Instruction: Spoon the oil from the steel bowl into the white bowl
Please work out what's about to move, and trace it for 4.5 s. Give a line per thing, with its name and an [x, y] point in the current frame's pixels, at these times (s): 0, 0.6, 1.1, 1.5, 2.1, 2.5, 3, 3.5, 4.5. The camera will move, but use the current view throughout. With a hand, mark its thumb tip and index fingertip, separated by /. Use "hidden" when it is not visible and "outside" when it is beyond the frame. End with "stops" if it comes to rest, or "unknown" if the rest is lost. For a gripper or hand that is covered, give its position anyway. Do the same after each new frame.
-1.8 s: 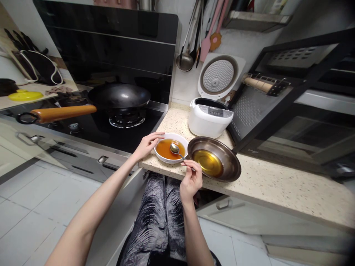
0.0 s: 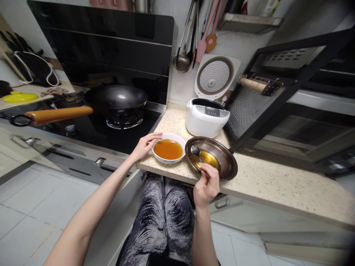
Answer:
metal spoon: [199, 156] [201, 158] [184, 154] [178, 153] [176, 154] [176, 155] [180, 155] [180, 155] [194, 155]
right hand: [204, 171]/[200, 167] [204, 170]/[200, 167] [191, 172]/[186, 168] [183, 166]/[177, 164] [183, 164]/[178, 163] [184, 166]/[179, 165] [189, 168]/[184, 166] [189, 168]/[184, 167] [206, 172]/[202, 170]

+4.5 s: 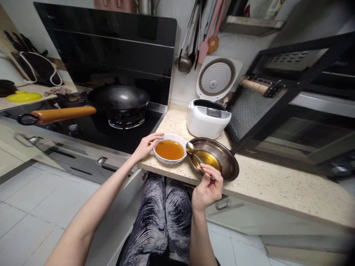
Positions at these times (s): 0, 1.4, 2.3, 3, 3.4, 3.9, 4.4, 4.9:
metal spoon: [196, 155] [192, 156] [177, 154] [180, 155] [185, 156] [201, 156] stops
right hand: [208, 173]/[204, 171] [199, 174]/[195, 171] [184, 164]/[179, 163] [192, 167]/[187, 166] [198, 170]/[193, 168] [209, 172]/[207, 170] [206, 170]/[203, 168] [205, 171]/[202, 168]

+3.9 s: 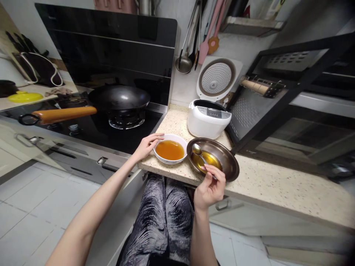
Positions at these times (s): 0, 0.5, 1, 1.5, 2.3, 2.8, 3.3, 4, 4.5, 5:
metal spoon: [201, 157] [202, 158] [202, 158] [184, 155] [177, 155] [181, 156] [183, 155] [201, 157] stops
right hand: [209, 173]/[207, 170] [206, 170]/[203, 168] [206, 171]/[202, 169] [188, 168]/[183, 166] [186, 164]/[181, 164] [191, 167]/[186, 166] [193, 168]/[188, 167] [208, 172]/[204, 169] [205, 171]/[201, 165] [209, 173]/[206, 170]

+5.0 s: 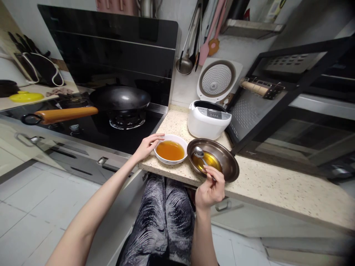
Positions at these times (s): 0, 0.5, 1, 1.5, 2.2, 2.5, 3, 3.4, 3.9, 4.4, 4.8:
metal spoon: [203, 159] [182, 156] [179, 156] [178, 155] [180, 156] [182, 156] [190, 156] [202, 158] [203, 157] [201, 158] [186, 155]
right hand: [210, 174]/[206, 170] [188, 169]/[183, 167] [184, 166]/[179, 164] [184, 165]/[179, 164] [189, 167]/[184, 166] [191, 169]/[186, 167] [201, 172]/[197, 170] [209, 173]/[206, 170] [205, 172]/[200, 167] [205, 171]/[200, 168] [190, 170]/[185, 168]

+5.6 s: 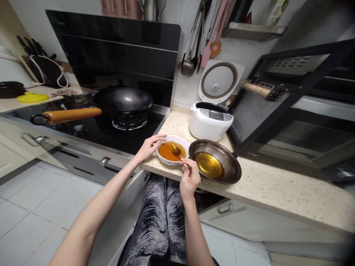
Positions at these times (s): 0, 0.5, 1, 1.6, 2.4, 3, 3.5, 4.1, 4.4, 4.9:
metal spoon: [180, 155] [182, 156] [185, 157] [192, 156] [206, 160] [205, 160] [187, 157] [180, 156] stops
right hand: [187, 164]/[181, 164] [191, 167]/[186, 166] [195, 169]/[190, 169] [204, 172]/[200, 171] [209, 173]/[206, 170] [208, 174]/[203, 169] [191, 171]/[186, 169] [185, 166]/[179, 164] [187, 165]/[181, 164] [191, 167]/[186, 166]

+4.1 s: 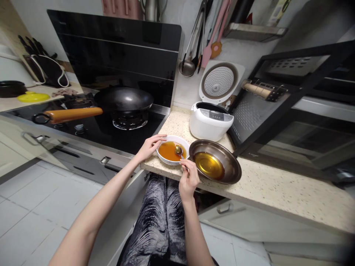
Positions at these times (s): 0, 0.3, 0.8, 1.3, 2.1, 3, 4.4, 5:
metal spoon: [181, 156] [181, 156] [183, 156] [185, 157] [200, 157] [206, 160] [179, 156] [180, 155]
right hand: [185, 166]/[180, 164] [187, 165]/[181, 164] [191, 167]/[186, 166] [194, 169]/[189, 167] [210, 174]/[206, 171] [209, 174]/[203, 168] [184, 165]/[179, 163] [188, 166]/[184, 165]

